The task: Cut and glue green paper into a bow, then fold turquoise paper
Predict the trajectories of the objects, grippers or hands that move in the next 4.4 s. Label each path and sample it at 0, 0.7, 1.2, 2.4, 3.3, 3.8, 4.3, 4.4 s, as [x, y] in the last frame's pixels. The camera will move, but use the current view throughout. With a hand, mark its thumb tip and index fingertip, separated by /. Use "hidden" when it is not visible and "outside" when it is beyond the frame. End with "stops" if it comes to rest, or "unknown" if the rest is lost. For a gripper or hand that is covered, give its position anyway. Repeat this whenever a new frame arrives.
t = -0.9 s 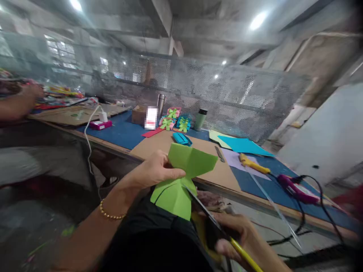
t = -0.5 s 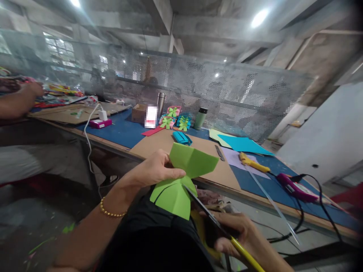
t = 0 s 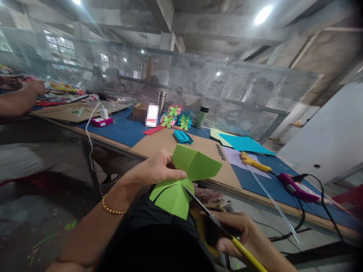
green paper bow cutout: [184, 178] [185, 179] [185, 179] [180, 151] [187, 159] stops
yellow and red handled scissors: [223, 229] [223, 230] [223, 229] [215, 224] stops
left hand: [188, 177]/[190, 178] [188, 178]/[191, 176] [188, 178]/[190, 177] [182, 148]/[178, 149] [187, 155]/[184, 159] [188, 156]/[184, 159] [188, 156]/[185, 156] [188, 157]/[185, 156]
right hand: [216, 248]/[207, 237] [216, 249]/[211, 238] [216, 249]/[213, 242] [220, 248]/[199, 226] [205, 227]/[192, 212] stops

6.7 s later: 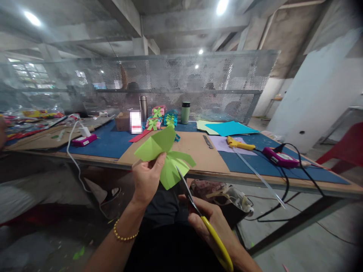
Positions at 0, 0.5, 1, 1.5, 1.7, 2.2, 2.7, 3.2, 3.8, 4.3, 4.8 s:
yellow and red handled scissors: [197, 211] [197, 211] [197, 210] [197, 211] [199, 211] [204, 211] [204, 212] [206, 215] stops
left hand: [166, 153]/[165, 153] [165, 154]/[165, 157] [165, 154]/[166, 158] [165, 153]/[166, 161] [164, 153]/[164, 160] [163, 155]/[163, 155] [166, 156]/[165, 158] [169, 156]/[167, 155] [171, 157]/[169, 155] stops
right hand: [187, 215]/[179, 201] [186, 214]/[180, 201] [185, 214]/[180, 202] [185, 214]/[180, 203] [189, 217]/[181, 203] [199, 218]/[182, 203] [195, 217]/[183, 205] [198, 225]/[188, 215] [200, 226]/[189, 218] [200, 224]/[189, 216] [200, 226]/[191, 220]

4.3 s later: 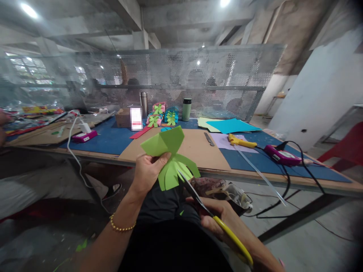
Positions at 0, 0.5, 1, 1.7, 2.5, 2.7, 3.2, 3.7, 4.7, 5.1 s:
green paper bow cutout: [172, 156] [172, 156] [173, 157] [165, 152] [182, 166] [180, 165] [181, 166] [176, 161] [176, 168] [177, 184]
yellow and red handled scissors: [208, 212] [208, 212] [209, 214] [220, 204] [210, 191] [209, 191] [211, 191] [210, 192] [223, 205] [221, 180]
left hand: [173, 154]/[171, 153] [173, 153]/[171, 153] [173, 155]/[171, 155] [165, 149]/[164, 147] [178, 165]/[180, 165] [177, 164]/[178, 163] [179, 166]/[179, 167] [176, 160]/[175, 158] [177, 167]/[176, 167] [178, 183]/[179, 182]
right hand: [200, 220]/[190, 212] [201, 222]/[191, 216] [202, 226]/[192, 216] [208, 212]/[198, 200] [193, 181]/[193, 187] [196, 179]/[192, 185] [192, 183]/[195, 188] [193, 186]/[196, 185] [208, 198]/[206, 190] [207, 179]/[202, 167]

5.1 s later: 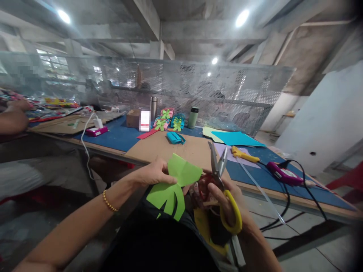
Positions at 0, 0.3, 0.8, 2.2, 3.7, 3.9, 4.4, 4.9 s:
green paper bow cutout: [178, 184] [170, 200] [174, 184] [166, 162] [166, 168] stops
yellow and red handled scissors: [220, 187] [197, 178] [207, 178] [213, 207] [198, 214] stops
left hand: [179, 184]/[179, 184] [170, 201]/[167, 199] [168, 167]/[166, 171] [174, 169]/[172, 169] [172, 176]/[171, 178] stops
right hand: [206, 183]/[202, 172] [182, 189]/[179, 179] [189, 180]/[192, 179] [199, 202]/[196, 195] [188, 215]/[183, 205] stops

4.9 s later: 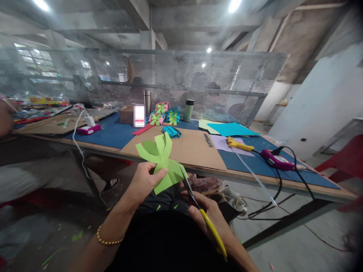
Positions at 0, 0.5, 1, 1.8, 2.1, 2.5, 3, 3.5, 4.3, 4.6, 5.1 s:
green paper bow cutout: [163, 162] [163, 162] [164, 162] [164, 161] [165, 160] [167, 161] [168, 162] [169, 166] [170, 170] stops
yellow and red handled scissors: [197, 204] [198, 205] [199, 207] [201, 206] [202, 205] [203, 205] [203, 205] [204, 206] [205, 208] stops
left hand: [170, 169]/[168, 174] [170, 170]/[169, 173] [169, 170]/[169, 173] [169, 170]/[169, 174] [169, 169]/[168, 175] [171, 171]/[171, 175] [172, 172]/[172, 176] [170, 177]/[163, 182] [171, 181]/[167, 184] stops
right hand: [187, 207]/[182, 197] [187, 206]/[182, 198] [188, 209]/[183, 200] [191, 212]/[186, 200] [192, 214]/[189, 202] [194, 216]/[188, 200] [193, 214]/[188, 198] [194, 219]/[189, 202] unknown

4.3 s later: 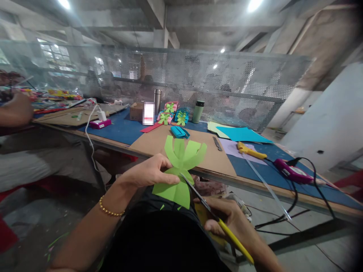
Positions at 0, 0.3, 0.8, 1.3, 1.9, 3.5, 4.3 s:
green paper bow cutout: [180, 172] [181, 172] [181, 172] [181, 173] [179, 174] [186, 181] [185, 177]
yellow and red handled scissors: [214, 214] [214, 215] [215, 216] [215, 217] hidden [218, 196] [220, 195]
left hand: [180, 182]/[176, 186] [182, 184]/[179, 186] [182, 185]/[178, 188] [182, 185]/[178, 187] [181, 184]/[179, 186] [194, 180]/[195, 175] [193, 183]/[191, 183]

